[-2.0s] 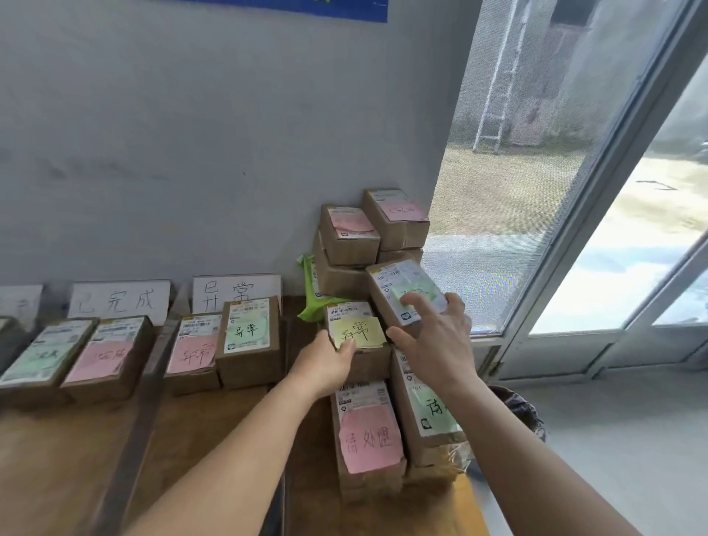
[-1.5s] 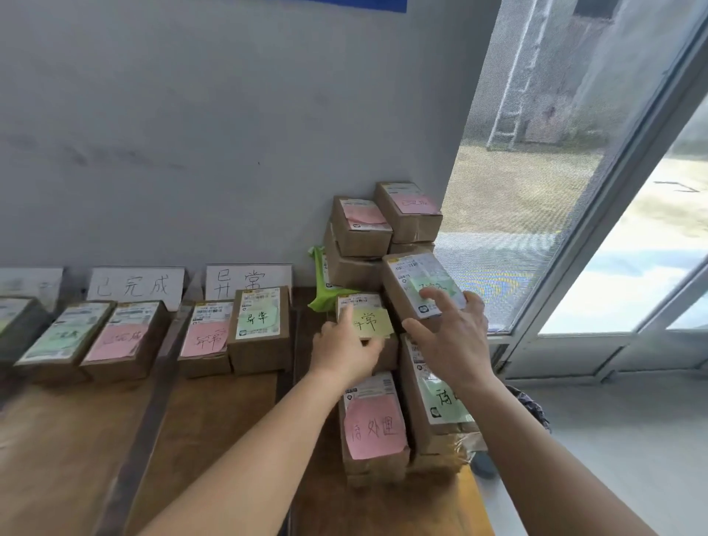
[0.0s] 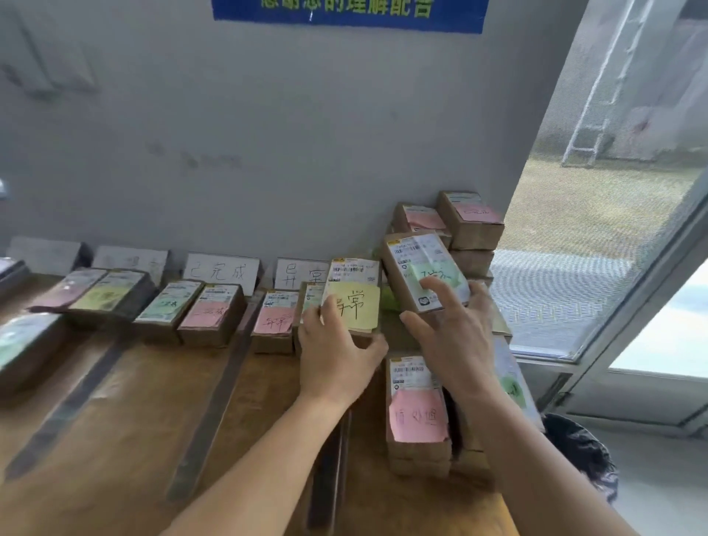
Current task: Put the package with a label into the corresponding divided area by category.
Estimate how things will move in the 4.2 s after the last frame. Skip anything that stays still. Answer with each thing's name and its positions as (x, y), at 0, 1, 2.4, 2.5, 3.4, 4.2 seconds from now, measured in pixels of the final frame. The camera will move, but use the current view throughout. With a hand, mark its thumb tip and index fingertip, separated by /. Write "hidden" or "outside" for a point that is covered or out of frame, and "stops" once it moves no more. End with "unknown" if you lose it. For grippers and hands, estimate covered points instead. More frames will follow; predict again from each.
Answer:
small box with yellow 异常 note: (352, 297) (257, 377) (259, 389) stops
box with green 已完成 note: (426, 274) (328, 320) (131, 368) stops
left hand: (382, 330)/(335, 288) (275, 408)/(257, 377) (107, 395)/(113, 366) (110, 397)/(114, 362) (146, 381)/(146, 330) (376, 409)/(361, 352)
right hand: (403, 311)/(421, 276) (306, 353)/(323, 320) (121, 409)/(140, 375) (116, 408)/(138, 373) (150, 388)/(170, 331) (374, 415)/(404, 359)

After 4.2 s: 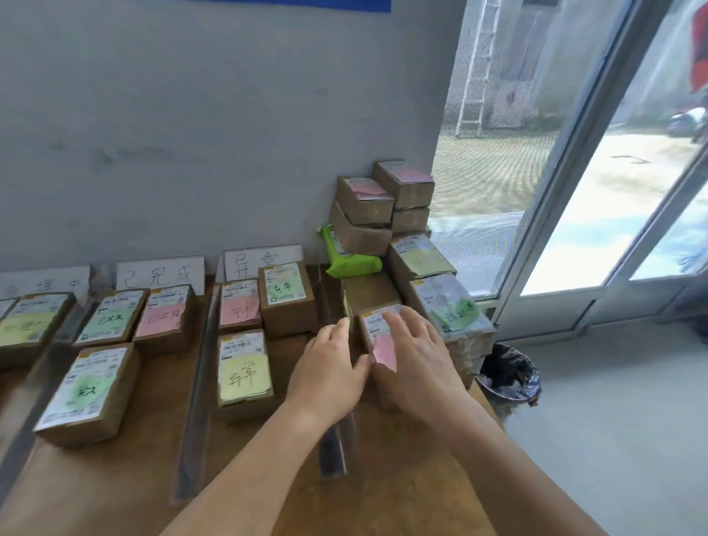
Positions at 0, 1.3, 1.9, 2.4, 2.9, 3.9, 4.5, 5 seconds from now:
box with pink 待处理 note: (383, 338) (383, 337) (353, 315) (125, 369) outside outside outside outside
box with green 待处理 note: (450, 313) (449, 309) (420, 283) (200, 321) outside outside outside outside
left hand: (370, 347)/(344, 307) (424, 354)/(368, 342) (393, 346)/(346, 326) (125, 429)/(47, 404) outside outside outside outside
right hand: (370, 352)/(384, 302) (440, 341)/(477, 308) (408, 336)/(443, 292) (166, 400)/(220, 329) outside outside outside outside

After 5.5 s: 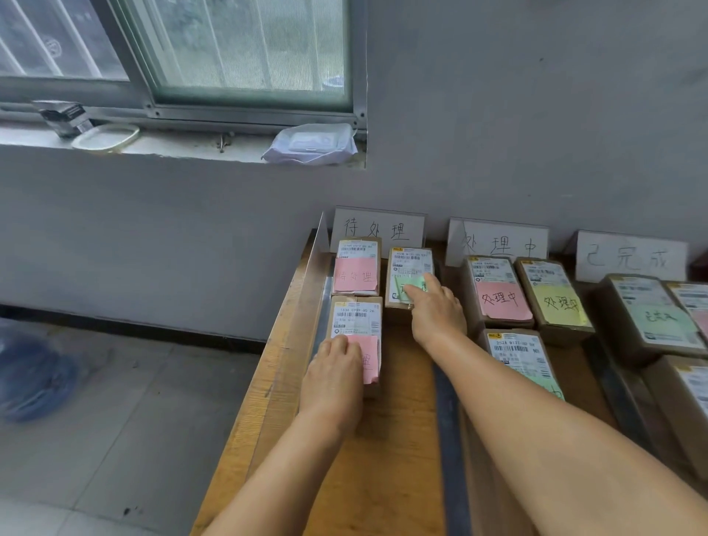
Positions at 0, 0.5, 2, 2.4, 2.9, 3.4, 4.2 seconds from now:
box with green 待处理 note: (409, 280) (409, 277) (458, 312) stops
left hand: (358, 372)/(361, 337) (384, 382)/(362, 325) outside outside outside outside outside
right hand: (415, 307)/(407, 279) (417, 330)/(418, 279) outside unknown

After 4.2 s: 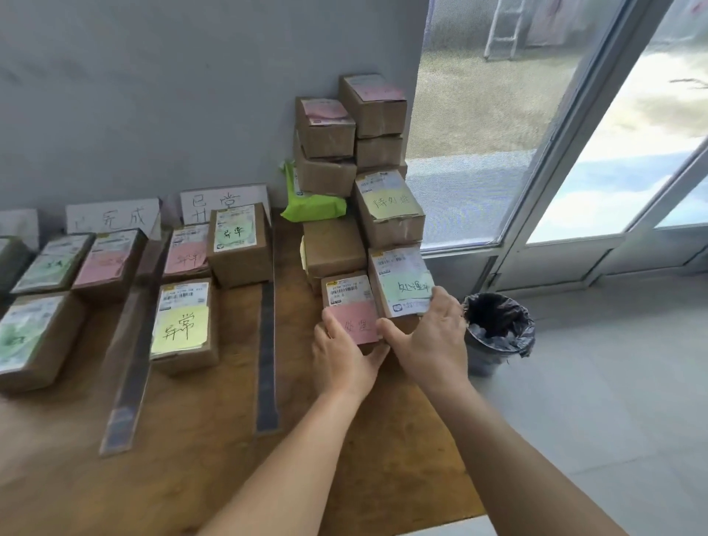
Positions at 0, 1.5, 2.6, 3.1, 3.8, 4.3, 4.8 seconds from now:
second box with pink 待处理 note: (352, 309) (341, 306) outside outside outside outside outside
box with green 处理中 note: (403, 284) (417, 292) outside outside outside outside outside
left hand: (388, 338)/(321, 307) (372, 342)/(317, 310) outside outside outside outside outside
right hand: (379, 319)/(439, 286) (401, 340)/(441, 301) outside outside outside outside outside

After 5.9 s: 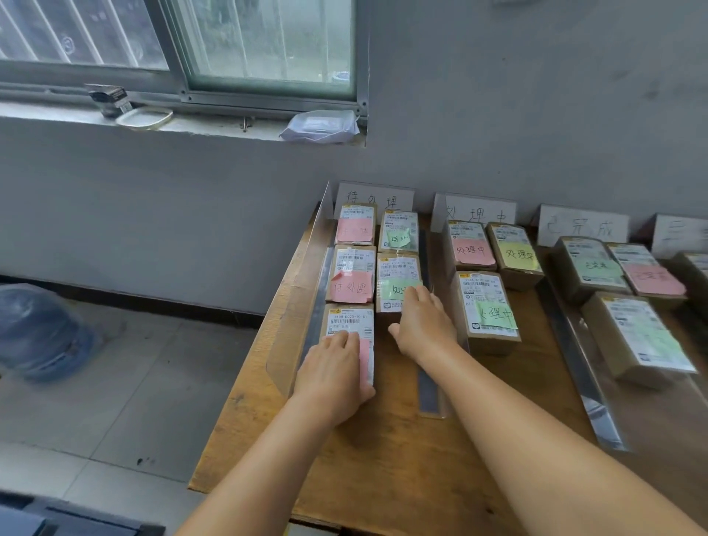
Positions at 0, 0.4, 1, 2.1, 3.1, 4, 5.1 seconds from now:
left hand: (377, 378)/(360, 327) (432, 368)/(417, 303) outside outside outside outside outside
right hand: (390, 320)/(407, 286) (450, 340)/(483, 290) outside outside outside outside outside

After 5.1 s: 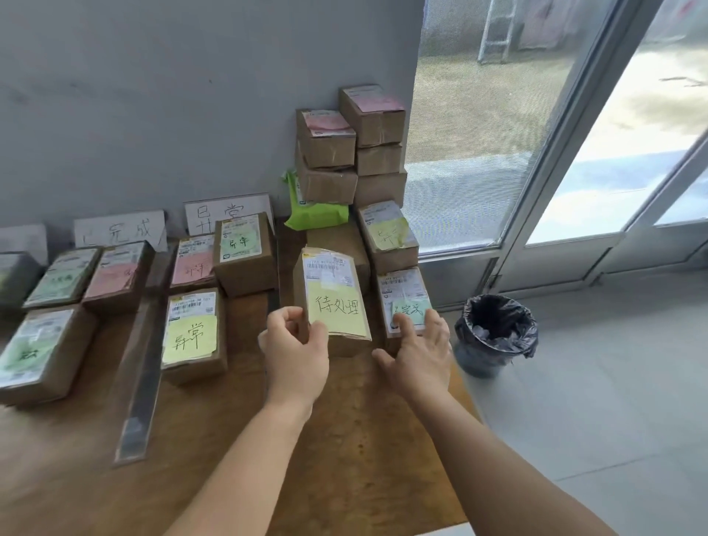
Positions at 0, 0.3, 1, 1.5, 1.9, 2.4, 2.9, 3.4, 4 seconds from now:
box with yellow 待处理 note: (334, 298) (333, 301) (352, 309) (266, 292) (76, 342) outside outside outside outside
box with small mint 已完成 note: (404, 305) (405, 304) (432, 317) (350, 264) (186, 283) outside (5, 365) (83, 337) (97, 336)
left hand: (316, 317)/(301, 308) (316, 318)/(303, 312) (331, 336)/(316, 322) (238, 329)/(215, 314) (4, 403)/outside outside outside outside outside
right hand: (376, 346)/(395, 315) (383, 337)/(395, 316) (408, 364)/(417, 352) (337, 329)/(341, 300) (167, 362)/(162, 327) outside outside (35, 379)/(50, 357) (63, 376)/(79, 346)

